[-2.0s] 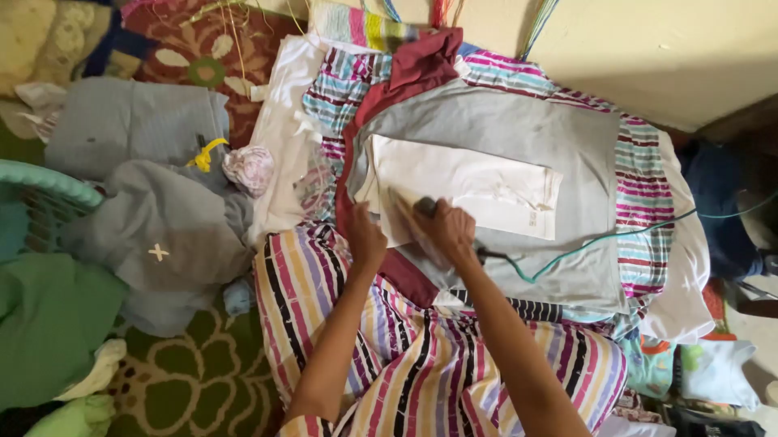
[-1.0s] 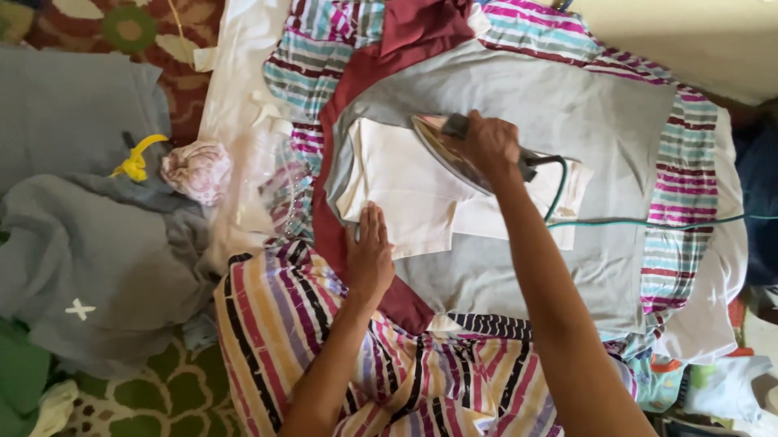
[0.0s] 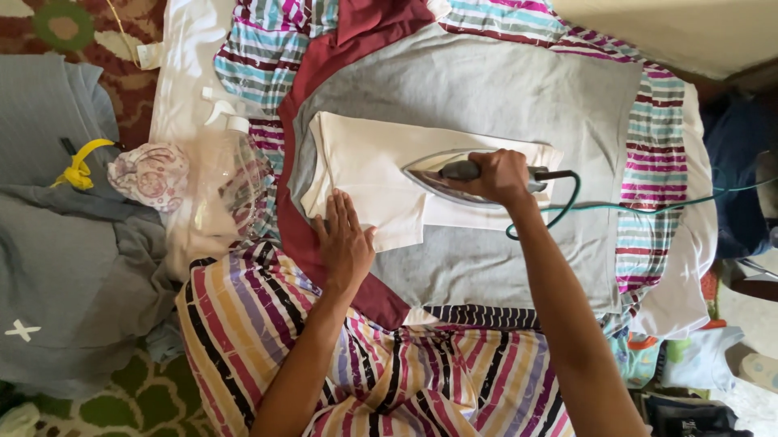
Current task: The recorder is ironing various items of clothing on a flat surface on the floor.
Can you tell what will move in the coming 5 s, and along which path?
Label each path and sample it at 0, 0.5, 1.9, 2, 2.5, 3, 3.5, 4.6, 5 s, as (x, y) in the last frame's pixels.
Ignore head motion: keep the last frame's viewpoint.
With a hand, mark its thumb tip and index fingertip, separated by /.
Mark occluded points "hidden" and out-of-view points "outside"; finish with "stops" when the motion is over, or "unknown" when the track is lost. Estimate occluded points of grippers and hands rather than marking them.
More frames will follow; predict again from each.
clothes iron with green cord: (469, 180) (416, 170) (550, 187) (553, 189) (540, 198) (425, 159) (531, 179) (561, 212) (561, 212)
small white T-shirt: (413, 176) (413, 176) (413, 176) (413, 176) (413, 176) (413, 176) (413, 176) (425, 190) (432, 186)
left hand: (373, 228)/(344, 194) (374, 227)/(342, 195) (378, 229)/(348, 195) (377, 228)/(349, 194) (376, 233)/(347, 199) (377, 232)/(347, 199) (377, 231)/(348, 198) (337, 249)/(361, 228) (354, 238)/(362, 235)
right hand: (444, 183)/(476, 173) (392, 172)/(421, 162) (534, 172)/(568, 178) (538, 170)/(572, 175) (524, 188)/(545, 180) (402, 155)/(430, 148) (518, 151)/(553, 165) (450, 232)/(445, 210) (426, 235)/(418, 226)

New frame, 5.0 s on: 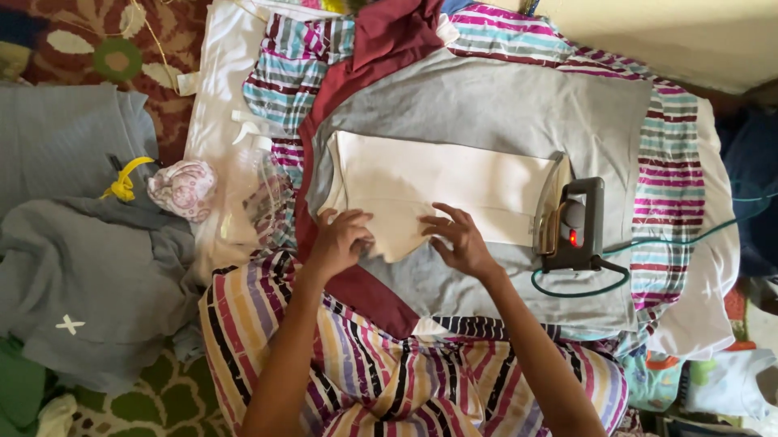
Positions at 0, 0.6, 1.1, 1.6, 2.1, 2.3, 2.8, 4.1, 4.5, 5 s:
clothes iron with green cord: (570, 220) (570, 220) (570, 220) (487, 198) (412, 183) (405, 199) (373, 181) (521, 198) (629, 221) (629, 222)
left hand: (363, 244)/(370, 240) (353, 164)/(350, 165) (348, 206)/(338, 184) (357, 213)/(350, 191) (359, 218)/(346, 198) (359, 217)/(344, 196) (325, 201)/(327, 186) (370, 199)/(358, 170) (382, 202)/(369, 174) (458, 211)/(451, 175)
right hand: (432, 240)/(424, 231) (422, 167)/(427, 164) (565, 191)/(623, 190) (469, 184)/(502, 185) (399, 168)/(432, 172) (390, 189)/(422, 186) (357, 161)/(390, 164) (514, 173)/(545, 189) (626, 190)/(671, 200) (545, 196)/(563, 206)

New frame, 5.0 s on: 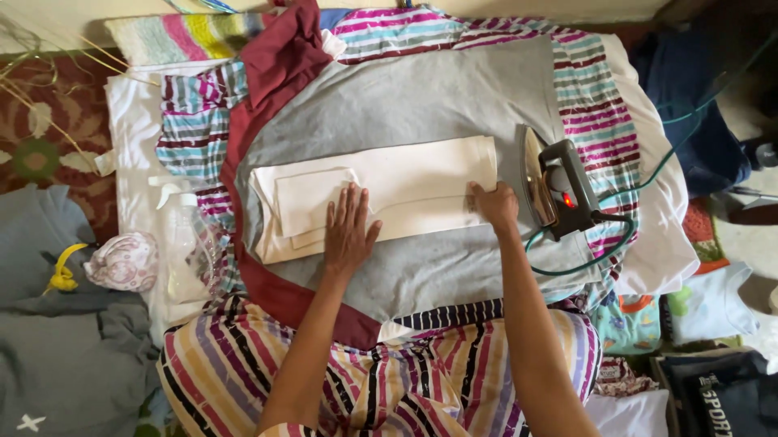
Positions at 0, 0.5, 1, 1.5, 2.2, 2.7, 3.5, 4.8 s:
clothes iron with green cord: (557, 186) (557, 186) (557, 186) (557, 186) (557, 186) (454, 211) (377, 212) (391, 182)
small white T-shirt: (377, 197) (374, 198) (352, 196) (338, 207) stops
left hand: (380, 221)/(363, 188) (393, 235)/(373, 197) (383, 172)/(407, 174) (386, 203)/(366, 181) (385, 214)/(380, 183) (367, 235)/(343, 207) (358, 240)/(336, 212) (374, 242)/(375, 219)
right hand: (474, 182)/(497, 186) (468, 183)/(480, 187) (420, 190)/(426, 176) (412, 193)/(419, 172) (521, 153)/(576, 137) (443, 182)/(468, 184) (372, 184)/(399, 189) (395, 151)/(423, 156)

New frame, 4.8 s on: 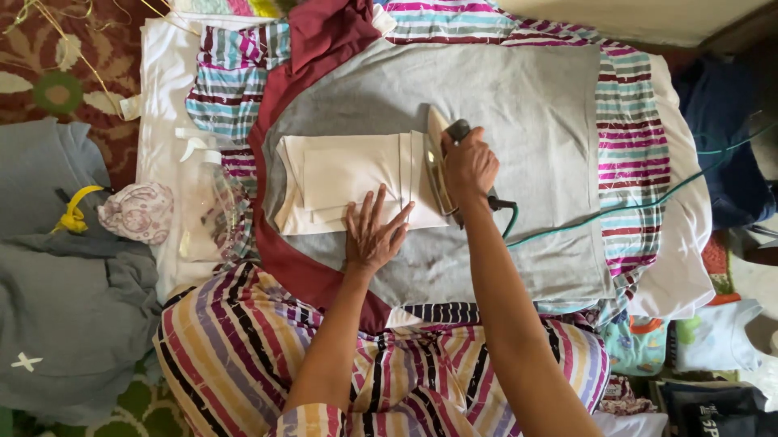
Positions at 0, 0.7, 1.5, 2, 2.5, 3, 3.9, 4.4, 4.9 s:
clothes iron with green cord: (451, 161) (466, 192) (420, 204) (491, 184) (556, 197) stops
small white T-shirt: (362, 182) (362, 182) (362, 182) (362, 182) (362, 182) (461, 197) (428, 205) stops
left hand: (406, 225)/(412, 202) (405, 225)/(407, 198) (395, 219)/(378, 188) (398, 221)/(384, 187) (399, 219)/(381, 186) (406, 215)/(403, 196) (407, 212)/(403, 194) (413, 214)/(410, 197) (451, 227)/(425, 171)
right hand: (441, 135)/(468, 144) (459, 161)/(487, 171) (412, 171)/(439, 181) (487, 150)/(517, 158) (443, 180)/(460, 185) (534, 184)/(556, 178) (440, 202)/(461, 169) (449, 200)/(473, 168) (440, 198)/(458, 168)

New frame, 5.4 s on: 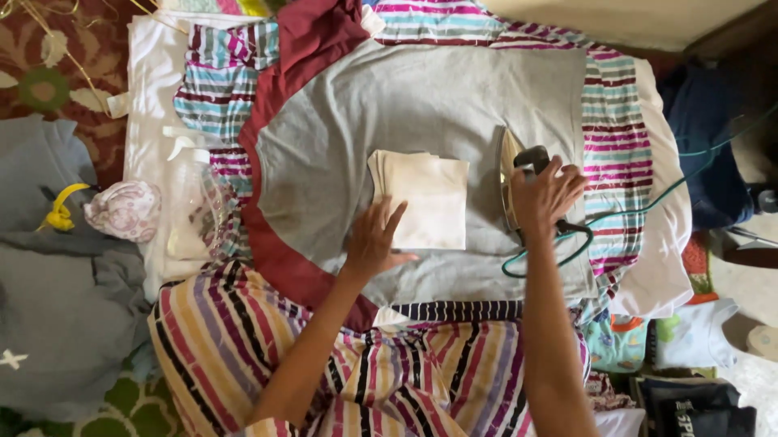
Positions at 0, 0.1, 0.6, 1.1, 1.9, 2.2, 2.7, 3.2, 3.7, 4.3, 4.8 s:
clothes iron with green cord: (525, 186) (524, 190) (427, 228) (424, 224) (408, 224) (388, 230) (404, 250) (416, 198) (465, 205) (527, 204) (527, 204)
small white T-shirt: (419, 202) (419, 202) (419, 202) (419, 202) (419, 202) (419, 202) (419, 202) (419, 202) (419, 202) (419, 202) (418, 179)
left hand: (416, 259)/(404, 202) (397, 250)/(394, 219) (394, 250)/(394, 234) (394, 248)/(390, 228) (381, 258)/(382, 246) (363, 254)/(366, 242) (372, 264)/(371, 259) (394, 265)/(393, 248) (426, 214)/(414, 181) (420, 211)/(407, 179) (368, 156)/(415, 156)
right hand: (516, 167)/(554, 158) (522, 169)/(552, 171) (426, 206)/(456, 209) (422, 201)/(453, 206) (401, 200)/(429, 196) (377, 201)/(411, 201) (390, 235)/(422, 227) (401, 172)/(433, 174) (456, 179)/(486, 187) (479, 200)/(500, 190) (440, 219)/(439, 205)

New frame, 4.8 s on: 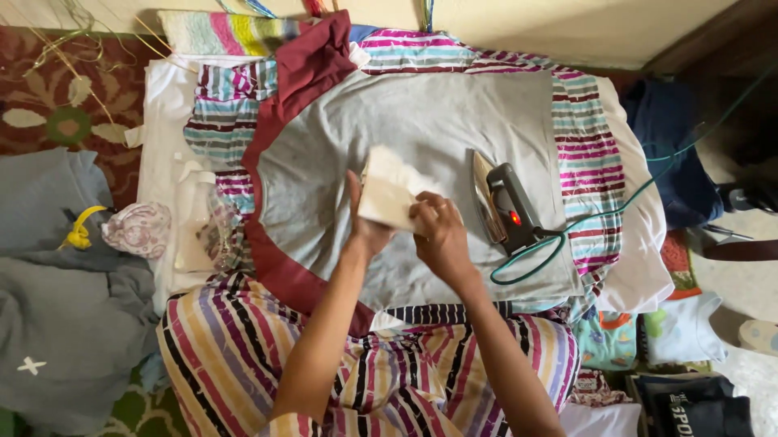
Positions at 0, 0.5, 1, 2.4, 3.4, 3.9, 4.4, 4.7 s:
clothes iron with green cord: (502, 204) (502, 204) (462, 237) (393, 240) (444, 214) (475, 193) stops
small white T-shirt: (396, 192) (400, 230) (395, 221) (402, 222) (402, 222) (402, 222) (498, 336) (681, 422)
left hand: (351, 174)/(394, 173) (367, 256)/(352, 238) (357, 256)/(355, 260) (357, 279)/(360, 262) (406, 271)/(407, 235) (391, 266)/(409, 241) (483, 398)/(516, 370) (639, 400)/(626, 346)
right hand: (417, 227)/(415, 214) (476, 217)/(503, 207) (451, 212)/(478, 221) (382, 245)/(407, 236) (442, 193)/(468, 205) (462, 205)/(487, 195) (544, 335)/(508, 306) outside/(651, 397)

